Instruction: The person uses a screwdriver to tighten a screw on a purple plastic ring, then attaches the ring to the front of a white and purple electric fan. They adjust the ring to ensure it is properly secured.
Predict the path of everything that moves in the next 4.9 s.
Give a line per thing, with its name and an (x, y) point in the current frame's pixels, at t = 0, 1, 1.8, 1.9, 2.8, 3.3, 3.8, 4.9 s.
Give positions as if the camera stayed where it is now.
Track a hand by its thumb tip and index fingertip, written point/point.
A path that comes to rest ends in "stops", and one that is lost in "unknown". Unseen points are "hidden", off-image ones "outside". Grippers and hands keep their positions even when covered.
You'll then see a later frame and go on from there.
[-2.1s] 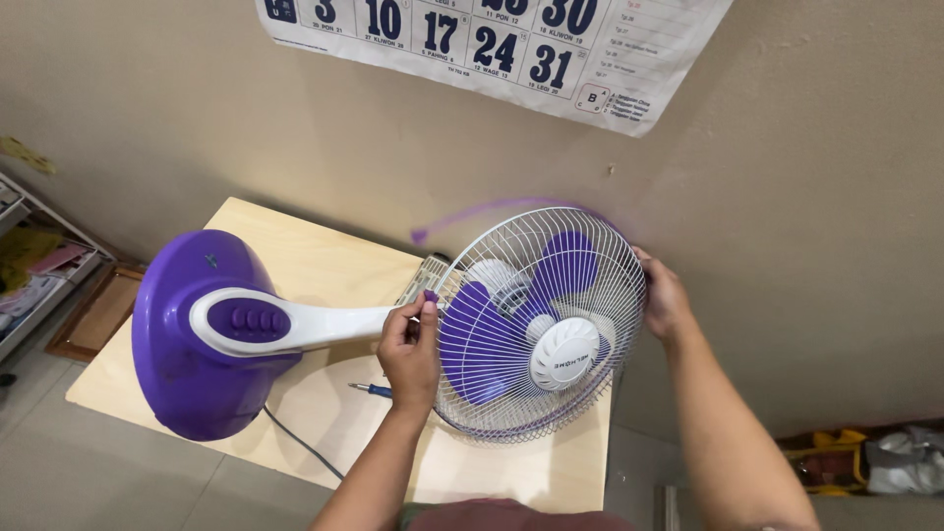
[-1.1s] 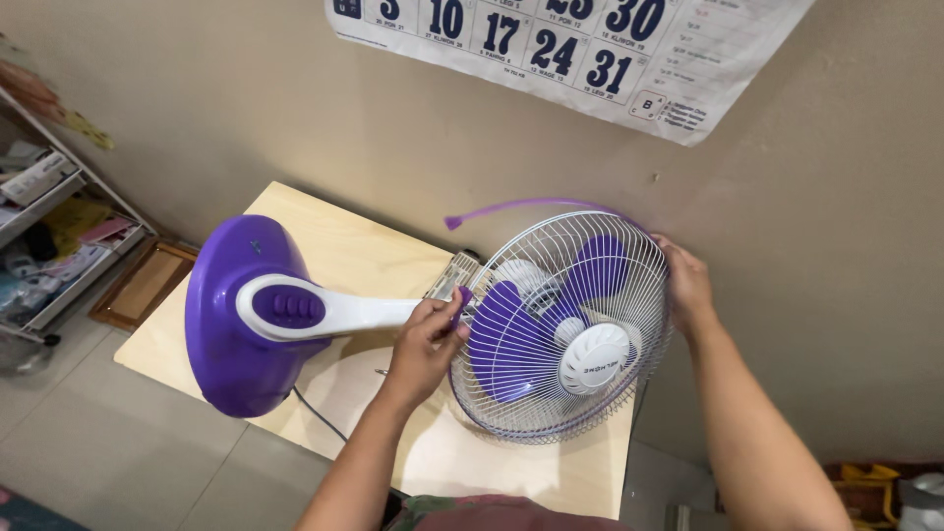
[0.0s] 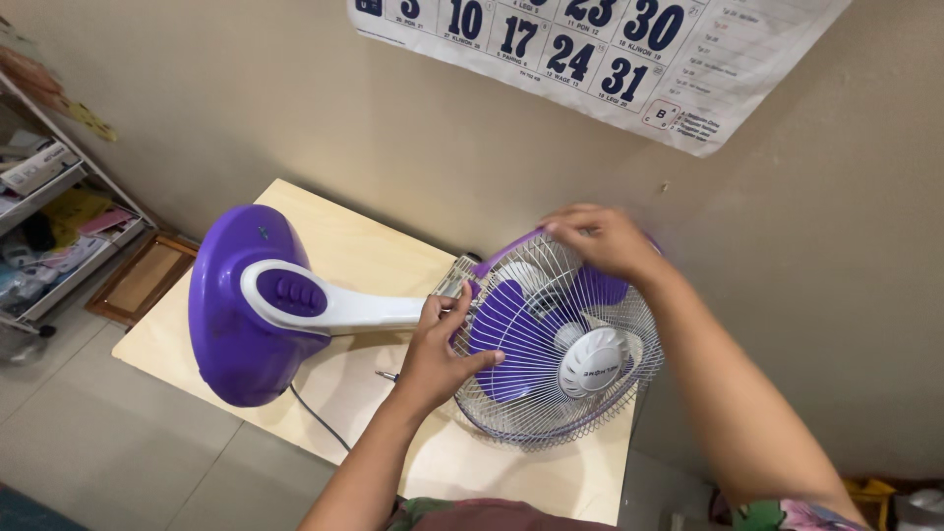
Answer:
purple plastic ring: (531, 236) (602, 216) (598, 211) (599, 211) (600, 212) (596, 211) stops
left hand: (504, 362)/(470, 284) (472, 300)/(464, 278) (475, 297)/(468, 283) (477, 297)/(470, 281) (485, 289)/(471, 261) (490, 284)/(478, 265) (484, 279)/(466, 277) (485, 281)/(466, 262)
right hand: (552, 231)/(544, 227) (489, 270)/(483, 263) stops

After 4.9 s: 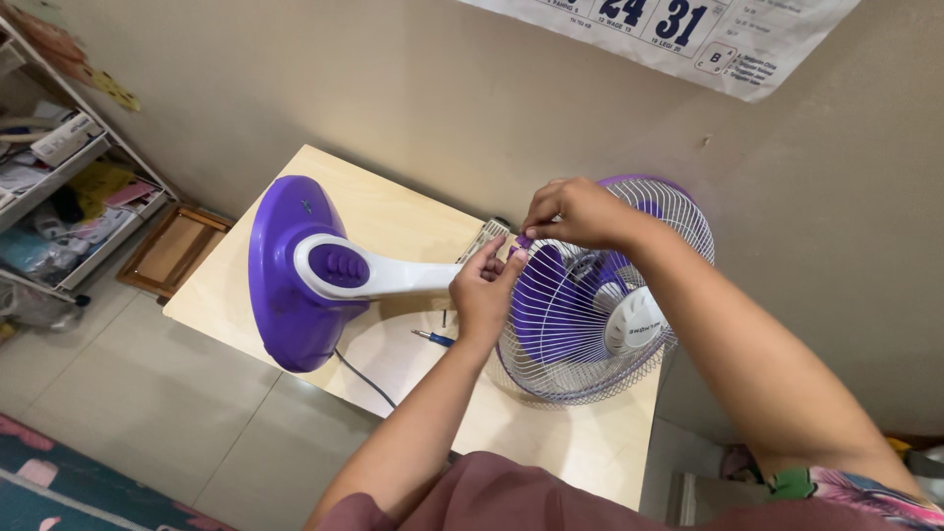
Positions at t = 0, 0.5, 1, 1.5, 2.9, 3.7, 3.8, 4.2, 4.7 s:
purple plastic ring: (637, 177) (641, 177) (614, 183) (597, 181) (625, 176) (622, 178) stops
white and purple electric fan: (507, 285) (508, 285) (506, 281) (493, 279) (484, 268) stops
small metal screw: (444, 317) (444, 317) hidden hidden (522, 223) (516, 233) (514, 235) (512, 237) hidden
left hand: (524, 254)/(503, 235) (529, 255)/(522, 236) (528, 258)/(523, 240) (517, 256)/(514, 238) (521, 256)/(519, 237) (518, 255)/(509, 254) stops
right hand: (529, 238)/(525, 231) (530, 236)/(533, 217) (499, 385)/(503, 381) (416, 318)/(421, 313) (537, 228)/(526, 222) (523, 235)/(521, 227) (520, 235)/(522, 229) (525, 240)/(522, 235) (530, 244)/(514, 230)

